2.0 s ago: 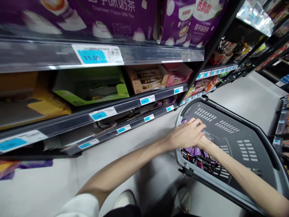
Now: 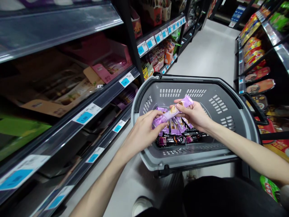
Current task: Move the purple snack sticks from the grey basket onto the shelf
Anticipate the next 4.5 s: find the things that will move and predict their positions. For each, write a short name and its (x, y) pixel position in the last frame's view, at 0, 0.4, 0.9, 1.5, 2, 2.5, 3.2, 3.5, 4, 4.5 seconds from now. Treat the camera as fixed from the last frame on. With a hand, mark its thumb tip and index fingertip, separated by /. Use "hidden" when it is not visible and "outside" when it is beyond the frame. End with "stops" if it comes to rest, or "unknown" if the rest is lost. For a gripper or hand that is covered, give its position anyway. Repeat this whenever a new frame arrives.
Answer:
purple snack stick: (172, 112) (169, 108) (156, 122) (159, 122) (160, 122) (159, 122) (159, 121) stops
left hand: (167, 123)/(165, 116) (160, 117)/(159, 108) (152, 108)/(143, 96) (162, 115)/(157, 108) (163, 114)/(157, 108) (158, 110)/(157, 106) (157, 109)/(156, 106) (157, 108)/(156, 107) (157, 109)/(157, 104) (160, 112)/(157, 102)
right hand: (176, 105)/(175, 102) (181, 98)/(180, 100) (159, 136)/(159, 134) (160, 151)/(160, 139) (161, 152)/(166, 141) (161, 156)/(159, 143) (161, 157)/(166, 142) (161, 155)/(166, 142) (157, 146)/(169, 141) (159, 151)/(168, 140)

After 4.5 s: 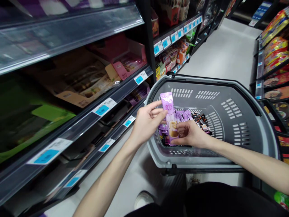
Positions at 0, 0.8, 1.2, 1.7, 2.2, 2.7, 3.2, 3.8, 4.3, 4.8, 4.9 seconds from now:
purple snack stick: (171, 119) (171, 119) (171, 119) (171, 119) (171, 119) (174, 118) (173, 121) (189, 113) stops
left hand: (173, 111)/(169, 101) (173, 111)/(166, 101) (173, 111)/(167, 101) (173, 111)/(167, 101) (173, 111)/(166, 101) (176, 116)/(168, 103) (176, 118)/(174, 107) (173, 117)/(176, 112) (171, 114)/(174, 111) stops
right hand: (169, 150)/(178, 140) (172, 152)/(173, 140) (173, 153)/(171, 139) (171, 152)/(169, 140) (174, 124)/(167, 133) (173, 132)/(176, 127) (170, 136)/(174, 131) (179, 120)/(178, 116) (178, 121)/(180, 117) (183, 115)/(182, 115) (182, 116)/(182, 116)

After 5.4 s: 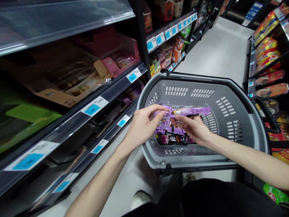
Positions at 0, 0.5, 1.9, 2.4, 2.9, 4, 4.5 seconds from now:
purple snack stick: (183, 112) (184, 112) (183, 109) (177, 112) (175, 114) (118, 132) (128, 99)
left hand: (165, 112)/(167, 112) (161, 111)/(167, 110) (173, 128)/(174, 124) (171, 129)/(167, 135) (174, 128)/(173, 123) (107, 147)/(108, 137) (123, 106)/(123, 102)
right hand: (175, 116)/(177, 115) (175, 116)/(178, 115) (177, 113)/(179, 114) (180, 109)/(180, 121) (177, 114)/(179, 109) (177, 113)/(176, 113) (175, 113)/(175, 113)

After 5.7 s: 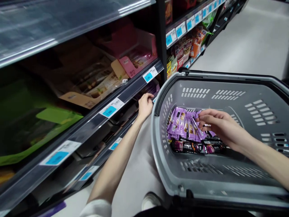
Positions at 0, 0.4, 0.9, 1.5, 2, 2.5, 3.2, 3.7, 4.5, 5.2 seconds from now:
purple snack stick: hidden hidden hidden hidden (196, 138) (196, 109) (189, 138) (189, 140) stops
left hand: (151, 100)/(154, 98) (173, 125)/(182, 132) (181, 121)/(189, 121) (186, 119)/(190, 118) (196, 129)/(195, 117) (185, 115)/(182, 106) (188, 127)/(185, 113) (183, 132)/(191, 107) (184, 133)/(193, 110) (187, 144)/(192, 108)
right hand: (198, 118)/(198, 118) (189, 128)/(188, 124) (178, 130)/(173, 130) (181, 129)/(176, 127) (209, 117)/(206, 118) (220, 111)/(220, 110) (185, 160)/(198, 162) (186, 153)/(187, 161) (188, 167)/(188, 162) (189, 165)/(188, 159)

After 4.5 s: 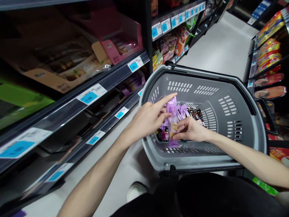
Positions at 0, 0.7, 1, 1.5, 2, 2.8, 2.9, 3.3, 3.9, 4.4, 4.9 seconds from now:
purple snack stick: (173, 121) (174, 121) (173, 120) (174, 120) (174, 118) (172, 116) (171, 116) (173, 116) (184, 113) (189, 112) (187, 111)
left hand: (168, 114)/(176, 95) (170, 124)/(175, 93) (170, 124)/(174, 93) (166, 124)/(174, 93) (167, 122)/(172, 90) (170, 116)/(173, 98) (170, 118)/(174, 95) (170, 117)/(167, 85) (171, 120)/(172, 118) (172, 113)/(172, 116) (171, 110)/(172, 113)
right hand: (171, 141)/(172, 139) (172, 139)/(172, 137) (171, 138)/(174, 138) (173, 140)/(175, 138) (173, 131)/(171, 129) (174, 127)/(180, 123) (174, 129)/(180, 121) (174, 132)/(177, 122) (180, 115)/(177, 120) (184, 115)/(183, 119) (183, 116)/(180, 117)

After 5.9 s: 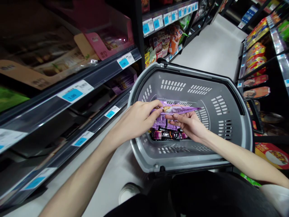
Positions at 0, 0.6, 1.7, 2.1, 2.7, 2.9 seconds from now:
purple snack stick: (177, 110) (175, 107) (172, 106) (172, 109) (171, 105) (170, 105)
left hand: (161, 109)/(163, 111) (161, 107)/(162, 109) (164, 113)/(163, 111) (164, 119)/(157, 123) (158, 121)/(161, 119) (158, 120)/(164, 112)
right hand: (173, 115)/(170, 111) (178, 111)/(175, 108) (173, 106)/(172, 109) (172, 108)/(174, 110) (164, 127)/(167, 119) (163, 128)/(167, 122)

